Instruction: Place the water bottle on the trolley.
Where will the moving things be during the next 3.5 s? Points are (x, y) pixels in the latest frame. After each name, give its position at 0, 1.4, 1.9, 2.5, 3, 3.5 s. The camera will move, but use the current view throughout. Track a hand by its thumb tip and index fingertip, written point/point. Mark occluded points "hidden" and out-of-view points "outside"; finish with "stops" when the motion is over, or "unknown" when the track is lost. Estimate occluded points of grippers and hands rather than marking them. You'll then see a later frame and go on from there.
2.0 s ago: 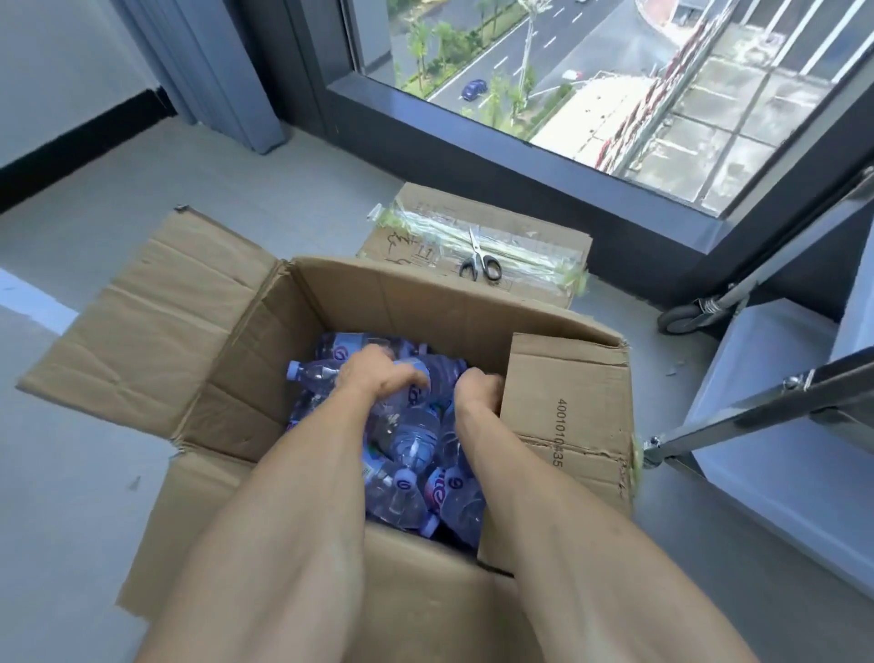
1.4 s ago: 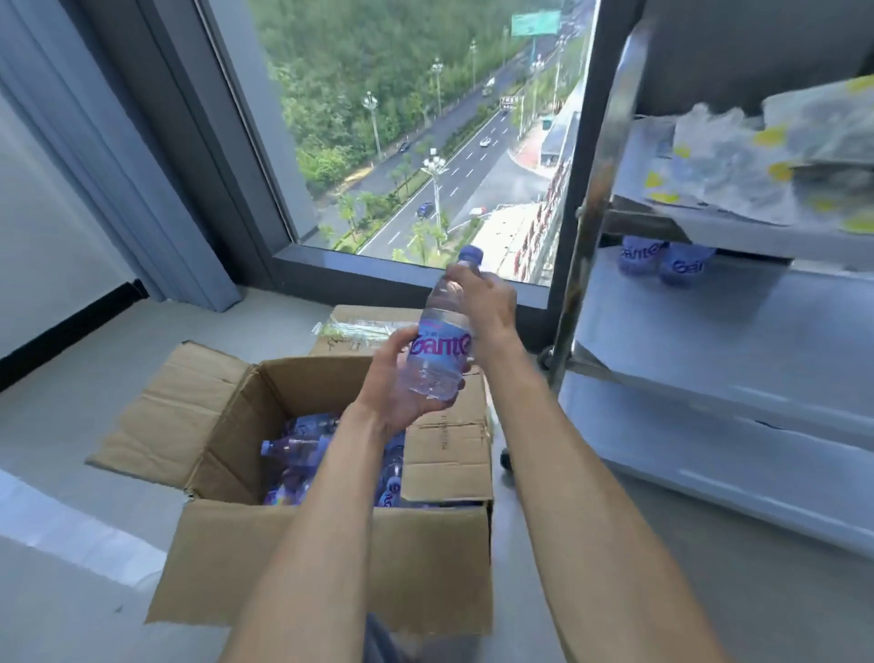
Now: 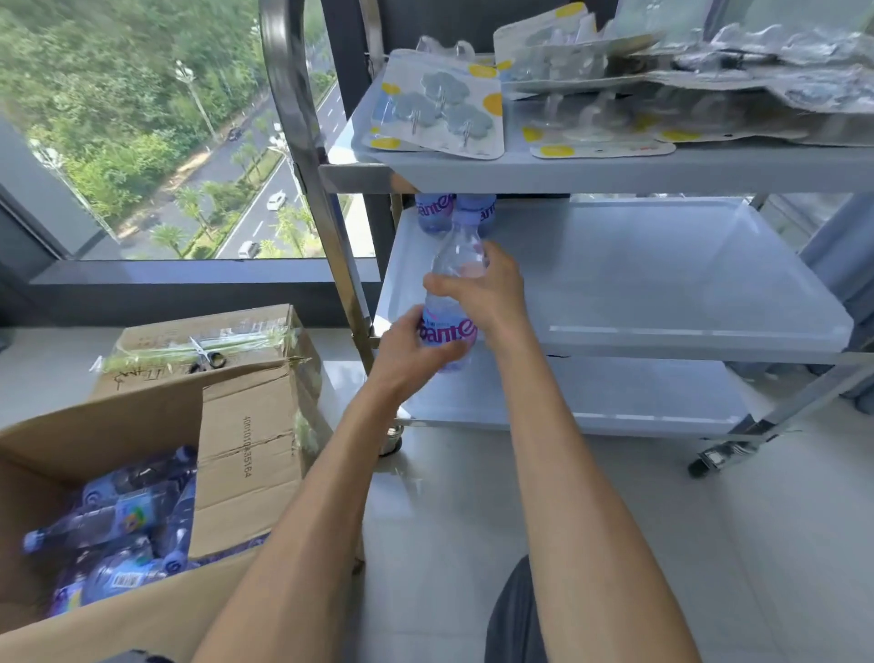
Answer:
Ganten water bottle: (455, 290) (433, 205) (434, 218) stops
left hand: (472, 343)/(455, 319) (449, 236)/(429, 222) (436, 247)/(420, 229) (131, 459)/(148, 451) (114, 560)/(86, 583) (126, 582)/(140, 579)
right hand: (422, 278)/(457, 260) (479, 216)/(490, 212) (503, 249)/(506, 226) (279, 379)/(265, 367) (179, 492)/(187, 488) (178, 489)/(172, 493)

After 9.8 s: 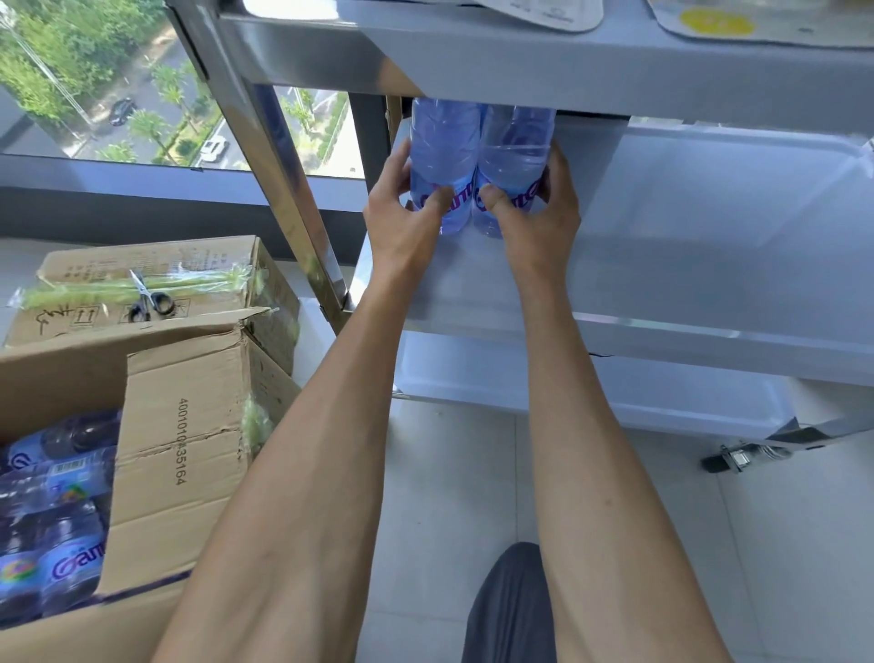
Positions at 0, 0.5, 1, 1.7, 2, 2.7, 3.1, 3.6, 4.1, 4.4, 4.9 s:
Ganten water bottle: (57, 484) (57, 484) (57, 484) (57, 484) (40, 484) outside outside (349, 487) (317, 494) (304, 554) (362, 563)
Ganten water bottle: hidden hidden hidden (198, 446) (185, 456) outside (164, 443) (515, 514) (651, 494) (689, 626) outside
left hand: (445, 196)/(416, 144) (337, 325)/(354, 305) outside (41, 451)/(43, 496) (25, 465)/(16, 512) outside outside/(36, 379) (309, 467)/(393, 454) (277, 463)/(376, 462) (274, 528)/(372, 490) (336, 540)/(465, 516)
right hand: (490, 193)/(533, 154) (529, 322)/(544, 284) (30, 473)/(22, 450) (147, 470)/(185, 425) (133, 472)/(177, 431) outside (270, 363)/(257, 352) (633, 514)/(596, 477) (713, 533)/(607, 491) (665, 581)/(593, 561) (815, 573)/(631, 571)

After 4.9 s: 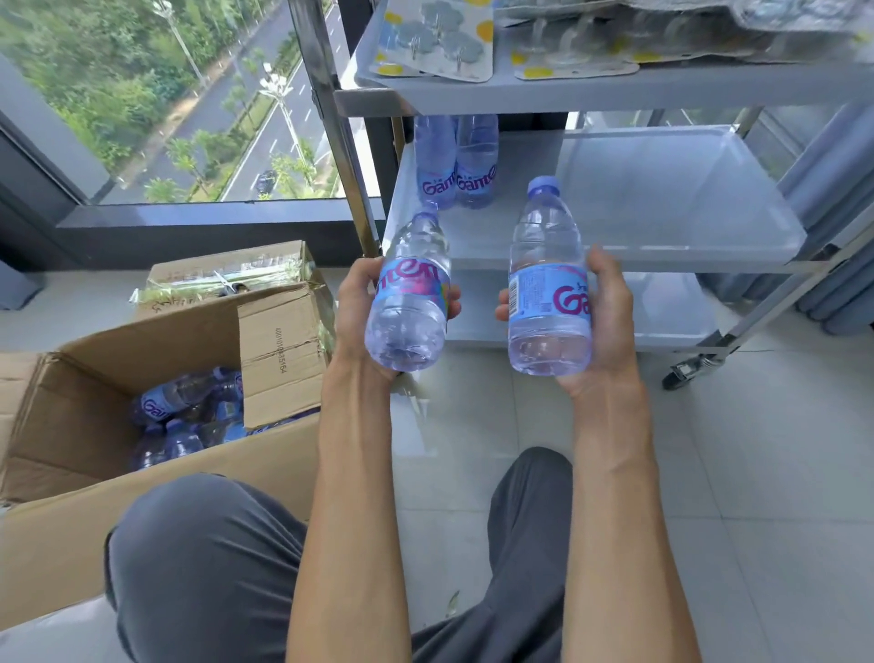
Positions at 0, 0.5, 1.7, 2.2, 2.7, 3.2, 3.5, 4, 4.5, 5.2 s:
Ganten water bottle: (411, 291) (434, 287) (429, 175) stops
Ganten water bottle: (549, 282) (539, 282) (477, 174) (482, 168) (482, 162) stops
Ganten water bottle: (175, 398) (175, 398) (175, 398) (175, 398) (175, 398) (175, 398) (175, 398) (175, 398) (173, 396) (112, 380)
Ganten water bottle: (244, 380) (244, 380) (244, 380) (244, 380) (244, 380) (244, 380) (244, 380) (244, 380) (247, 380) (165, 351)
left hand: (402, 264)/(453, 282) (431, 264)/(447, 276) (438, 189)/(410, 166) (440, 190)/(417, 171) (439, 191)/(415, 172) (333, 292)/(341, 277) (173, 390)/(166, 391) (150, 415)/(145, 416) (176, 409)/(161, 384) (134, 381)/(102, 394)
right hand: (572, 251)/(516, 273) (538, 267)/(531, 271) (463, 188)/(495, 161) (470, 189)/(501, 154) (473, 180)/(504, 147) (452, 277)/(450, 258) (267, 332)/(255, 318) (220, 396)/(236, 388) (242, 387)/(238, 374) (147, 364)/(174, 330)

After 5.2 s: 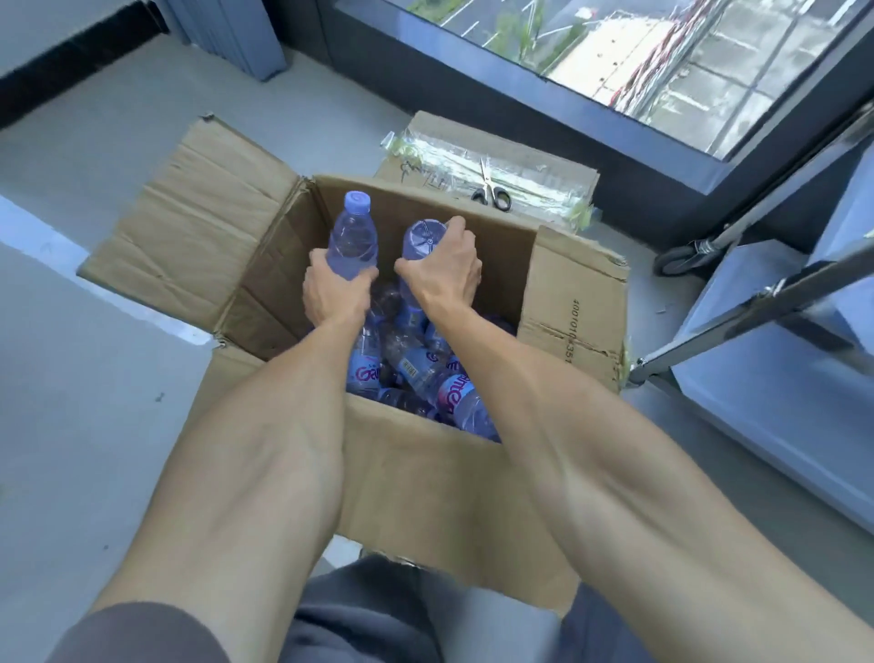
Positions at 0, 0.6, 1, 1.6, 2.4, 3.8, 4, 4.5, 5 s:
Ganten water bottle: (351, 249) (623, 329) outside outside outside outside outside outside outside
Ganten water bottle: (423, 254) outside outside hidden outside hidden outside outside outside
left hand: (374, 268)/(338, 262) (633, 332)/(641, 337) outside outside outside outside outside outside outside
right hand: (402, 261)/(444, 235) outside unknown

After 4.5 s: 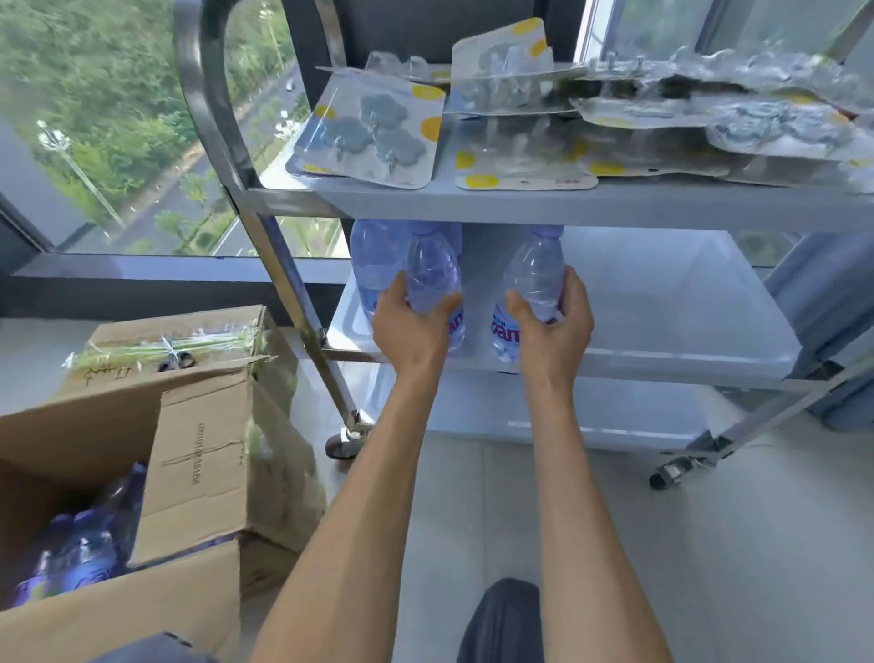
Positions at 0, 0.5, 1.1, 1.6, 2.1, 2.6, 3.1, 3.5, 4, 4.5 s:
Ganten water bottle: (529, 293) (507, 277) (491, 272) (485, 268) (482, 271) (482, 272) (477, 274) (477, 274) hidden hidden
Ganten water bottle: hidden hidden hidden hidden hidden hidden hidden hidden (124, 538) (112, 515)
left hand: (457, 291)/(431, 279) (459, 285)/(412, 257) (440, 305)/(430, 300) (401, 292)/(365, 272) (392, 296)/(367, 276) (418, 296)/(367, 272) (288, 376)/(299, 376) outside (79, 540)/(59, 561) (99, 544)/(61, 564)
right hand: (510, 298)/(539, 277) (492, 288)/(530, 254) (473, 302)/(501, 265) (442, 296)/(502, 260) (462, 294)/(494, 270) (472, 301)/(503, 268) (409, 361)/(403, 348) (119, 468)/(105, 455) (128, 542)/(146, 528) (109, 536)/(141, 519)

